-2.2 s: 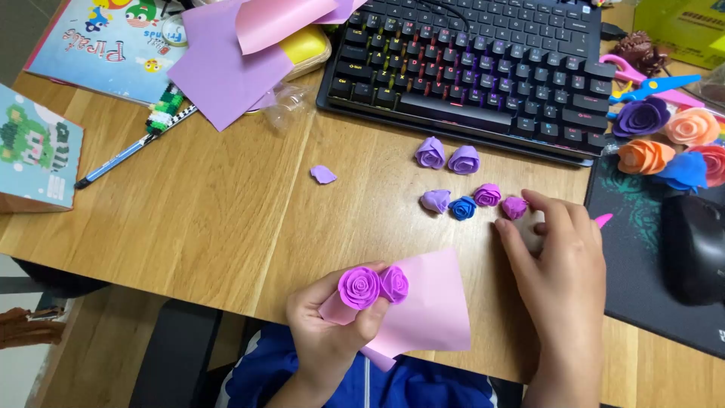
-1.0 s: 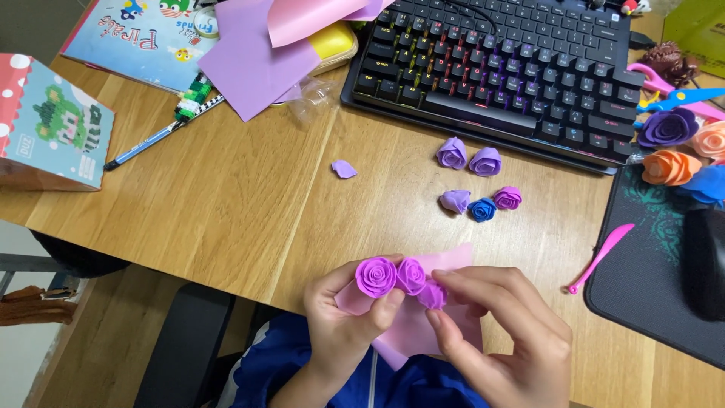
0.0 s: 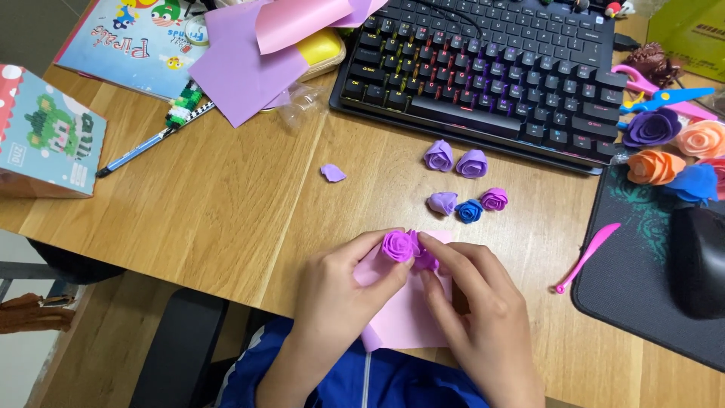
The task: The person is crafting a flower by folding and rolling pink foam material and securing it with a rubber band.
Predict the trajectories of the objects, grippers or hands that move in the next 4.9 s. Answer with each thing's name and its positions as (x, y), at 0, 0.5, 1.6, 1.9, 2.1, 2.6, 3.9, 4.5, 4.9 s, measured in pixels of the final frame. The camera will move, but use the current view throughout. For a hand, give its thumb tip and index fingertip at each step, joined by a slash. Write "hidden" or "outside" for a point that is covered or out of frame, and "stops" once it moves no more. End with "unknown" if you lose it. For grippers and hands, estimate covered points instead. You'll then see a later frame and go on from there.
pink and lilac paper square: (404, 304) (412, 302) (404, 293) (395, 277) (380, 277) (374, 269) (358, 272) (353, 268) (363, 266)
small magenta foam rose: (426, 261) (437, 249) hidden hidden (487, 248) (495, 254) stops
large magenta foam rose: (397, 246) (415, 243) (419, 241) (456, 249) (502, 235) (488, 220) stops
magenta foam rosebud: (417, 241) (428, 232) (429, 223) (468, 230) (519, 221) (512, 212) stops
left hand: (405, 260)/(403, 238) (419, 257)/(412, 231) (387, 253)/(397, 227) (358, 249)/(368, 221) (346, 246)/(349, 231) (345, 237)/(338, 224) (343, 305)/(335, 307) (339, 283)/(334, 265) (354, 265)/(353, 225)
right hand: (427, 275)/(422, 237) (425, 274)/(433, 221) (411, 259)/(416, 227) (436, 270)/(452, 236) (490, 254)/(511, 223) (505, 268)/(534, 235) (380, 299)/(382, 267) (371, 309)/(370, 272) (372, 306)/(372, 270)

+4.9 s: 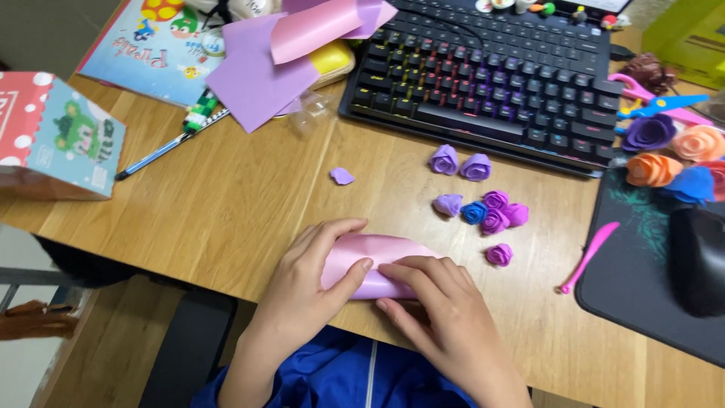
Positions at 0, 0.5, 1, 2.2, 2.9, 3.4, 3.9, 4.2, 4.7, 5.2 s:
pink and lilac paper square: (374, 265) (398, 258) (413, 261) (411, 261) (443, 261) (412, 297) (413, 270) (417, 261) (454, 264) (434, 258)
left hand: (365, 264)/(364, 226) (364, 235)/(371, 219) (391, 285)/(400, 271) (384, 285)/(389, 267) (416, 313)/(414, 286) (399, 312)/(398, 253) (388, 271)/(397, 248) (383, 261)/(397, 230) (441, 313)/(435, 244) (402, 273)/(393, 266)
right hand: (383, 303)/(383, 269) (407, 288)/(417, 260) (416, 281)/(427, 256) (449, 280)/(462, 246) (445, 266)/(517, 216) (420, 280)/(437, 289) (433, 257)/(440, 280) (450, 252)/(460, 274) (530, 236)/(508, 236) (473, 242)/(453, 255)

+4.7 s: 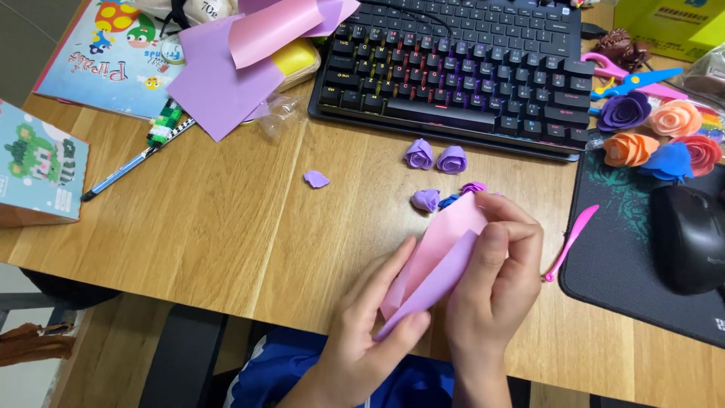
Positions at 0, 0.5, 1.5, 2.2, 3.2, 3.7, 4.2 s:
pink and lilac paper square: (431, 263) (409, 258) (435, 272) (455, 273) (430, 272) (385, 241) (406, 252)
left hand: (420, 313)/(410, 243) (379, 275)/(369, 268) (402, 302)/(420, 246) (409, 304)/(418, 241) (406, 310)/(389, 259) (398, 290)/(386, 248) (408, 299)/(405, 253)
right hand: (503, 229)/(483, 230) (447, 239)/(429, 253) (462, 235)/(463, 254) (509, 279)/(487, 293) (421, 295)/(453, 230) (416, 293)/(434, 226) (419, 296)/(423, 259)

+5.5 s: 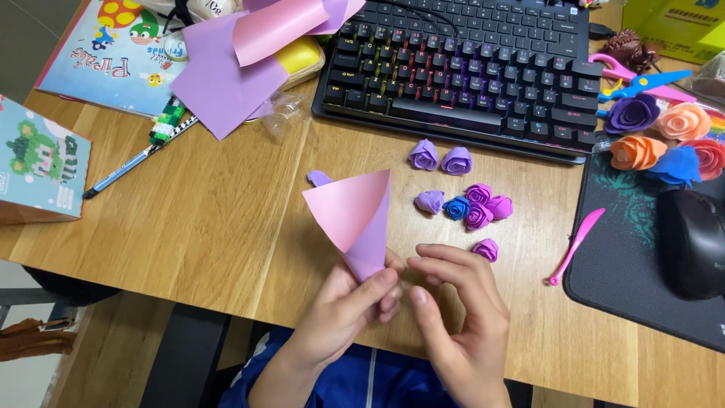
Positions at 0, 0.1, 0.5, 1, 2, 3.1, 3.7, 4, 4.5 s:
pink and lilac paper square: (356, 221) (359, 223) (411, 243) (418, 243) (400, 245) (395, 262) (387, 248) (410, 252) (411, 246)
left hand: (394, 275)/(401, 272) (394, 275)/(405, 272) (420, 304)/(431, 278) (409, 300)/(416, 254) (402, 311)/(409, 268) (281, 256)/(377, 231) (391, 294)/(395, 256) (374, 280)/(393, 238) (398, 281)/(375, 212)
right hand: (417, 286)/(414, 264) (414, 285)/(412, 263) (433, 281)/(464, 219) (459, 279)/(456, 269) (424, 286)/(423, 291) (433, 279)/(435, 281) (410, 277)/(419, 280) (438, 259)/(437, 267) (439, 255)/(434, 260)

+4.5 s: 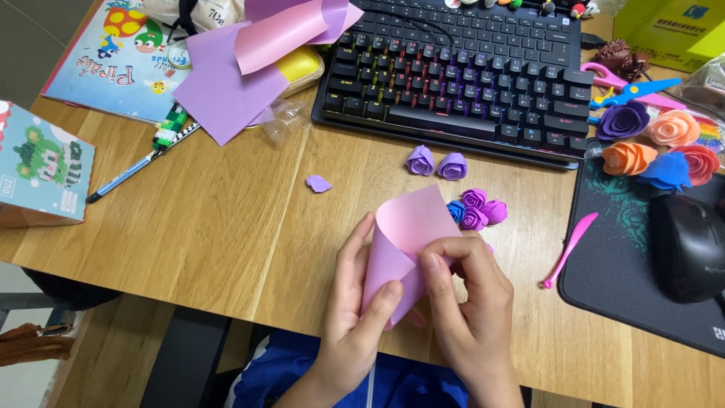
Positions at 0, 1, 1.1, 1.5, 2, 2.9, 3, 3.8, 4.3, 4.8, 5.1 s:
pink and lilac paper square: (406, 249) (405, 241) (403, 246) (370, 249) (328, 271) (325, 264) (324, 265) (333, 266) (335, 273) (347, 256) (354, 256)
left hand: (393, 284)/(371, 217) (398, 268)/(360, 206) (394, 269)/(370, 207) (327, 270)/(335, 239) (286, 285)/(265, 219) (296, 317)/(293, 319) (295, 316)/(299, 304) (321, 281)/(271, 208) (311, 278)/(321, 253) (341, 266)/(339, 264) (358, 278)/(356, 256)
right hand: (433, 258)/(429, 264) (448, 288)/(456, 261) (446, 281)/(456, 259) (403, 303)/(405, 303) (373, 327)/(372, 313) (366, 282)/(372, 278) (365, 282)/(371, 278) (363, 293)/(372, 288) (360, 276)/(360, 273) (363, 262)/(368, 246) (380, 252)/(379, 239)

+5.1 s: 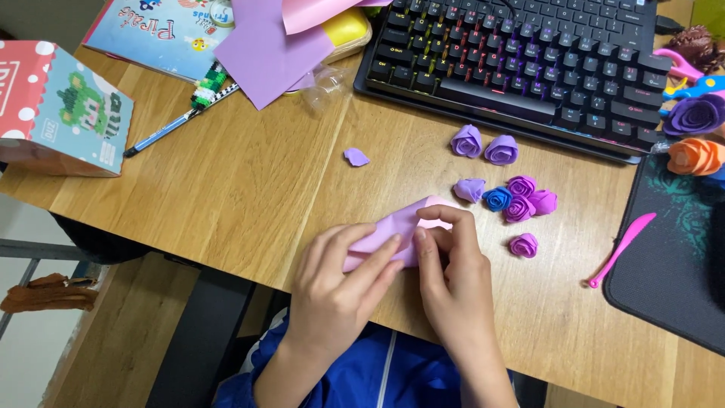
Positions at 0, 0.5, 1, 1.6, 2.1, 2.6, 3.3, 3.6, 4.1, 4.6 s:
pink and lilac paper square: (394, 235) (398, 236) (391, 248) (406, 247) (399, 284) (403, 243) (384, 243) (353, 242) (375, 231) (369, 244)
left hand: (398, 257)/(399, 234) (396, 272)/(394, 232) (385, 301)/(386, 227) (364, 292)/(378, 241) (409, 304)/(416, 298) (406, 287)/(419, 245) (330, 263)/(429, 239) (274, 271)/(366, 216) (337, 250)/(390, 212) (301, 224)/(377, 190)
right hand: (421, 233)/(420, 219) (417, 246)/(423, 225) (425, 246)/(433, 222) (434, 263)/(460, 216) (414, 304)/(396, 247) (457, 274)/(475, 231) (420, 291)/(459, 240) (418, 287)/(428, 255) (402, 292)/(380, 278) (373, 300)/(349, 292)

